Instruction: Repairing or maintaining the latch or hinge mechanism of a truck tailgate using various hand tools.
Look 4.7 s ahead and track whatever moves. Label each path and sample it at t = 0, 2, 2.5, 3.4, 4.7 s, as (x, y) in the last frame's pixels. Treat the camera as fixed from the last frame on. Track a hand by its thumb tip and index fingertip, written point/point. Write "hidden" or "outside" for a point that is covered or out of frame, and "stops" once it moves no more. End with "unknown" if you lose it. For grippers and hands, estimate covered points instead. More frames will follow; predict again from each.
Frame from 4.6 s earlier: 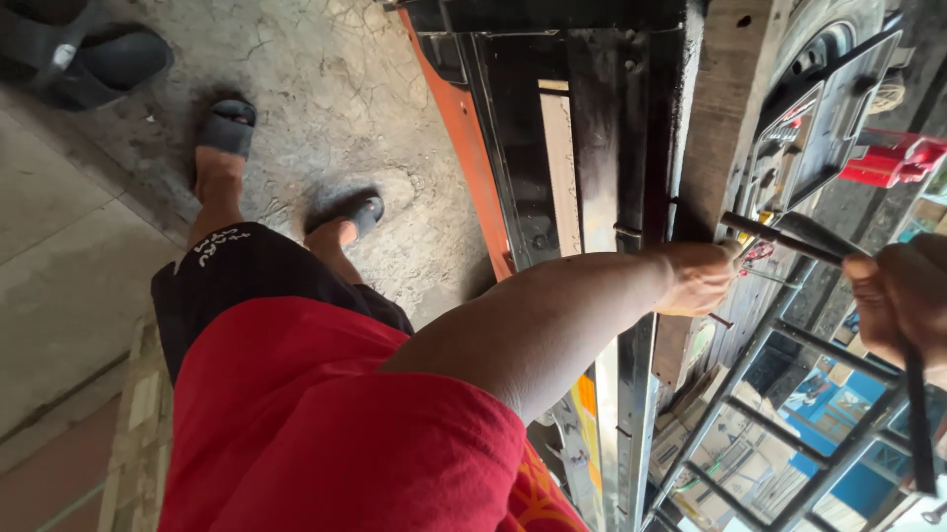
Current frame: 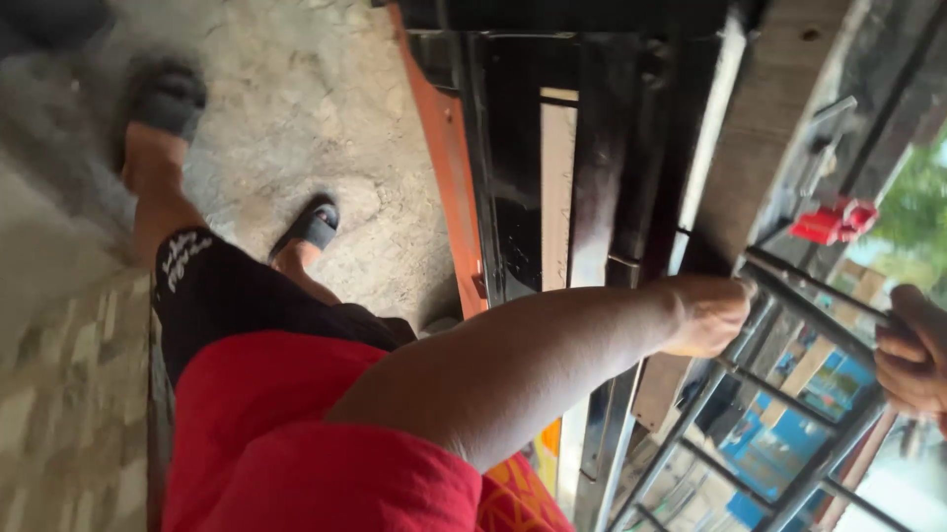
T-handle socket wrench: (858, 306) (837, 325) (849, 320) (800, 289) (801, 302)
left hand: (677, 330)/(681, 302) (712, 154)/(761, 167) (707, 140)/(764, 157) (633, 199)/(680, 160) (664, 168)/(659, 161)
right hand: (891, 286)/(921, 349) (866, 337)/(862, 376) (875, 321)/(875, 363) (813, 283)/(829, 331) (825, 306)/(826, 351)

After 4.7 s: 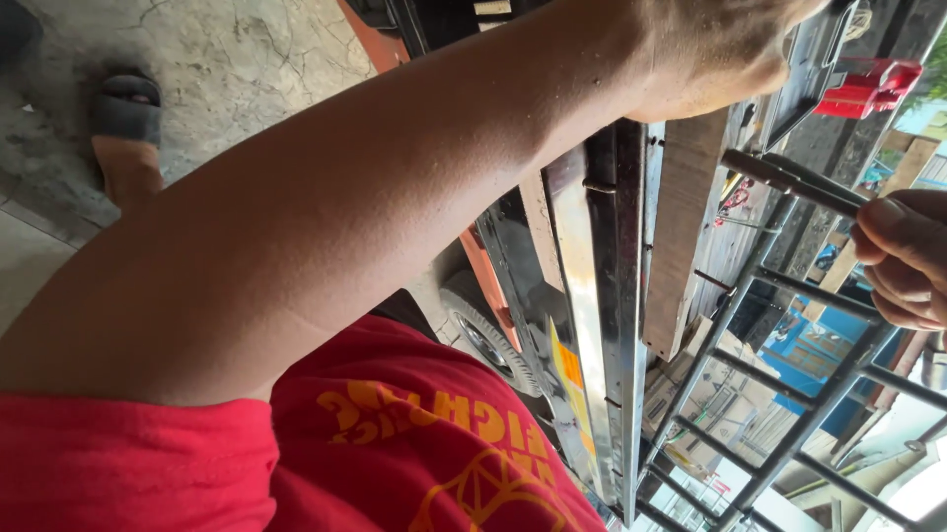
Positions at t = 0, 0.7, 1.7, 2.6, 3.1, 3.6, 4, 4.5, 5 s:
T-handle socket wrench: (851, 207) (825, 203) (879, 189) (856, 175) (849, 173) (856, 175) (858, 170) (845, 140) (828, 147)
left hand: (695, 44)/(689, 35) (684, 44)/(679, 35) (676, 233)/(717, 212) (638, 222)/(671, 195) (680, 232)/(676, 202) (690, 218)/(684, 187) (693, 219)/(697, 187) (679, 207)/(674, 186) (672, 204)/(679, 174)
right hand: (880, 208)/(876, 261) (850, 191)/(851, 239) (834, 168)/(814, 201) (806, 159)/(793, 201) (861, 160)/(865, 211) (860, 167)/(867, 216) (854, 165)/(864, 212) (842, 132)/(848, 177) (824, 144)/(825, 185)

